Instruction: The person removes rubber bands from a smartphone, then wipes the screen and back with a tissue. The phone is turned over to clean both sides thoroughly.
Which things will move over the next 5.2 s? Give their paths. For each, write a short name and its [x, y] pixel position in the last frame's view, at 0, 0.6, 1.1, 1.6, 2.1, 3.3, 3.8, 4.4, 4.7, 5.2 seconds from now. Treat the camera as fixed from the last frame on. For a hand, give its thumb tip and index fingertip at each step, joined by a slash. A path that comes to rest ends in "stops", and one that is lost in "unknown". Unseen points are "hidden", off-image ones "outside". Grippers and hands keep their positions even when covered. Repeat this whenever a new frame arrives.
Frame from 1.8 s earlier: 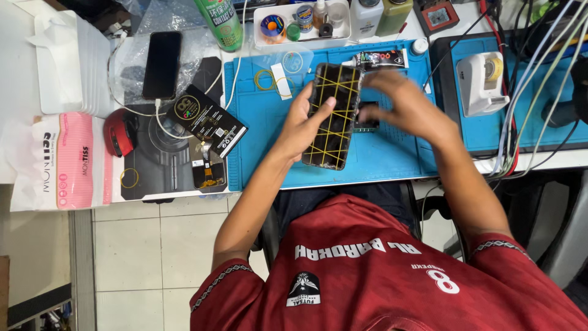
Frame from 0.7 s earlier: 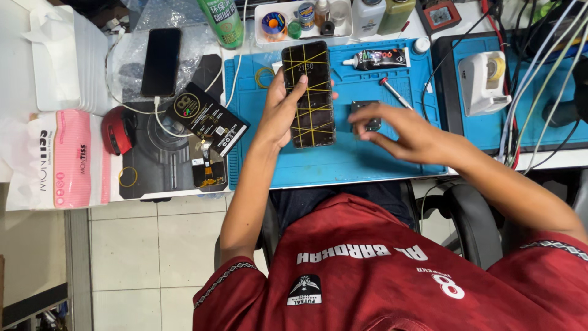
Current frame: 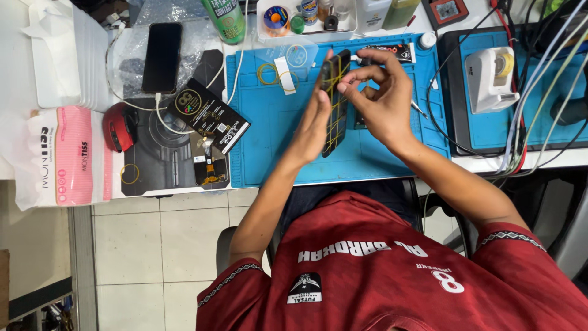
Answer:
black smartphone with glue-marked edges: [335, 103] [308, 93] [270, 108] [229, 120] [273, 107] [302, 93] [235, 111] [268, 82] [299, 71] [284, 71]
yellow rubber band: [339, 92] [353, 78] [329, 72] [262, 76] hidden hidden hidden hidden hidden hidden
yellow rubber band: [302, 61] [295, 63] [250, 80] [202, 98] [262, 77] [294, 65] [269, 73] hidden hidden hidden
yellow rubber band: [320, 128] [322, 128] [290, 136] [255, 145] [287, 140] hidden [261, 135] [290, 120] [318, 113] [357, 109]
yellow rubber band: [315, 109] [315, 110] [279, 119] [240, 132] [280, 122] hidden [247, 121] [278, 100] [308, 91] [301, 82]
yellow rubber band: [307, 86] [303, 88] [256, 87] [207, 104] hidden hidden [213, 87] [249, 49] [281, 35] [254, 46]
yellow rubber band: hidden [307, 94] [267, 104] [226, 117] [273, 102] hidden [233, 106] [268, 78] [298, 65] [284, 66]
left hand: [322, 90]/[327, 54] [270, 78]/[317, 60] [231, 99]/[266, 76] [189, 117]/[221, 87] [238, 91]/[281, 79] [284, 84]/[306, 78] [202, 109]/[231, 81] [230, 81]/[269, 50] [263, 71]/[302, 44] [253, 78]/[278, 43]
right hand: [341, 87]/[358, 54] [377, 67]/[392, 43] [347, 72]/[336, 41] [274, 81]/[247, 59] [283, 40]/[276, 27] [298, 62]/[298, 60] [287, 75]/[284, 62] [308, 116]/[308, 105] [338, 110]/[335, 105] [368, 116]/[368, 115]

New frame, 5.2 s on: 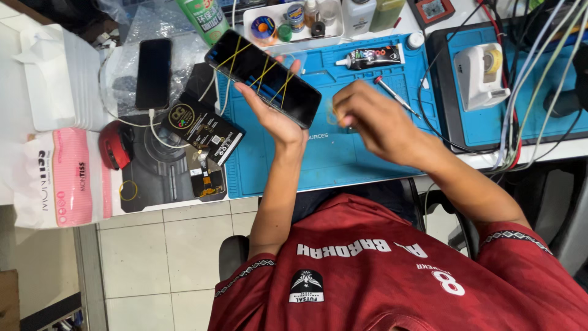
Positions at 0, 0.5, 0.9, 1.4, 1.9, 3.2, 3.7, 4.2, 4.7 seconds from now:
black smartphone with glue-marked edges: [264, 79] [292, 77] [290, 77] [258, 82] [207, 106] [276, 87] [301, 100] [298, 119] [306, 111]
yellow rubber band: [281, 88] [303, 95] [302, 95] [327, 121] [278, 70] hidden hidden hidden hidden
yellow rubber band: [231, 57] [277, 43] [274, 42] [221, 67] [175, 88] [261, 52] [303, 68] [298, 90] [306, 81]
yellow rubber band: [263, 74] [293, 73] [291, 73] [254, 77] [203, 100] [276, 82] [302, 99] [299, 112] [308, 103]
left hand: [233, 88]/[256, 52] [259, 72]/[304, 55] [259, 71]/[301, 56] [225, 101]/[246, 57] [173, 118]/[193, 82] [241, 82]/[283, 67] [267, 89]/[315, 70] [270, 104]/[312, 101] [283, 101]/[321, 100]
right hand: [346, 118]/[345, 117] [326, 84]/[325, 71] [319, 87]/[321, 82] [339, 120]/[329, 116] [293, 78]/[292, 73] [310, 73]/[303, 66] [341, 40]/[338, 38] [320, 102]/[326, 90] [335, 77]/[333, 75]

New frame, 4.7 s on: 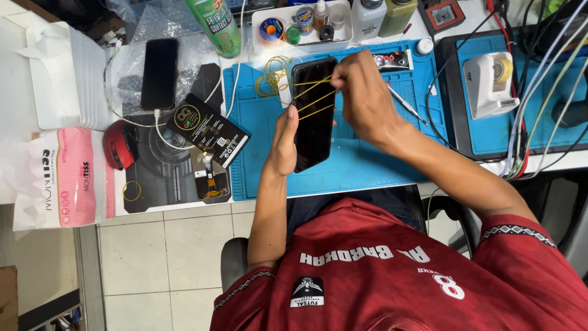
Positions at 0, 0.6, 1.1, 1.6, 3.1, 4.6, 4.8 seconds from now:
black smartphone with glue-marked edges: [313, 114] [262, 124] [258, 115] [287, 105] [258, 108] [316, 114] [316, 114]
yellow rubber band: [314, 85] [289, 85] hidden hidden hidden hidden hidden
yellow rubber band: [316, 107] [259, 103] [259, 101] [286, 91] hidden hidden hidden
small black cooling fan unit: [365, 126] [365, 126] [365, 126] [365, 126] [365, 126] [397, 47] [396, 52]
left hand: [291, 103]/[328, 104] [231, 111]/[269, 94] [229, 103]/[268, 92] [255, 92]/[294, 82] [228, 100]/[260, 71] [289, 108]/[314, 84] [289, 108]/[313, 83]
right hand: [344, 81]/[342, 79] [293, 71]/[292, 70] [268, 87]/[268, 75] [304, 78]/[302, 71] [273, 62]/[260, 48] [403, 69]/[390, 27] [399, 73]/[388, 29]

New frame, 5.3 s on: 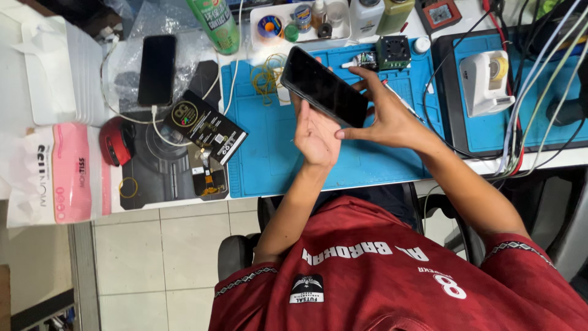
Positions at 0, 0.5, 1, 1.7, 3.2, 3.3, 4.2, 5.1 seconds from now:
black smartphone with glue-marked edges: [325, 87] [337, 132] [335, 138] stops
white tissue: hidden hidden hidden [6, 166] [374, 56] [378, 58] [410, 50] [382, 50]
left hand: [305, 105]/[301, 72] [305, 131]/[294, 119] [224, 109]/[210, 111] [20, 185]/[19, 183] unknown
right hand: [343, 139]/[352, 68] [356, 161]/[357, 99] [354, 159]/[352, 114] [366, 121]/[366, 104] [430, 62]/outside [430, 66]/[460, 2] [460, 17]/outside [398, 66]/[405, 52]

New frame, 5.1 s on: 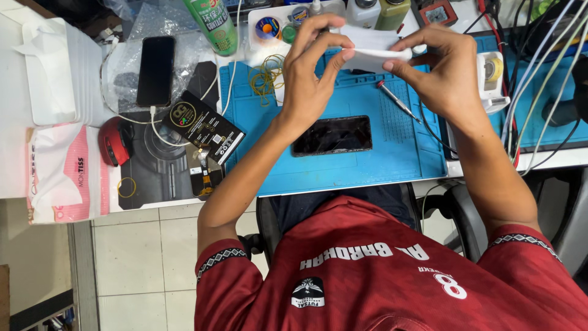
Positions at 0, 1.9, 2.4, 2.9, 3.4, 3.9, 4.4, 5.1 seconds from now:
black smartphone with glue-marked edges: [332, 136] [332, 136] [332, 136] [332, 136] [332, 136] [334, 135] [357, 121] [367, 70]
white tissue: [372, 48] [449, 7] outside outside outside stops
right hand: [389, 63]/[395, 50] outside unknown

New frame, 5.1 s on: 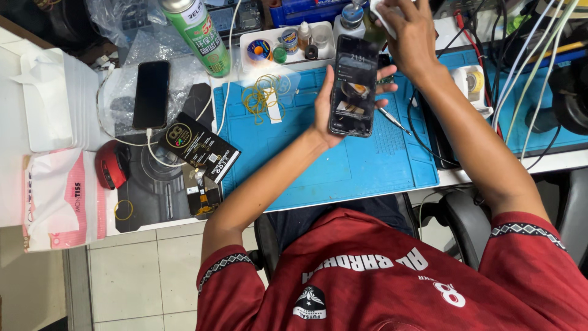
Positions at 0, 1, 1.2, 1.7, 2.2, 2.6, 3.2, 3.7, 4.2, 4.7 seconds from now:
black smartphone with glue-marked edges: [354, 86] [349, 87] [349, 87] [354, 90] [354, 102] [340, 115] [356, 122] [350, 126] [357, 124] [353, 120]
white tissue: [383, 13] [385, 22] [385, 23] [416, 21] [439, 48] [366, 103] [371, 155] [397, 92] [379, 144] [420, 90]
left hand: [328, 63]/[379, 56] [318, 64]/[374, 71] [320, 64]/[372, 70] [327, 67]/[374, 71] [349, 101]/[357, 57] [344, 108]/[334, 58] [358, 115]/[350, 57] [355, 117]/[349, 63] [357, 116]/[350, 64] [329, 91]/[356, 74]
right hand: [387, 25]/[379, 11] [384, 24]/[383, 13] [385, 24]/[382, 13] [424, 9]/outside [431, 54]/[426, 29] [392, 121]/[371, 111] [373, 146]/[361, 143] [396, 133]/[384, 118] [383, 147]/[360, 135] [423, 94]/[409, 84]

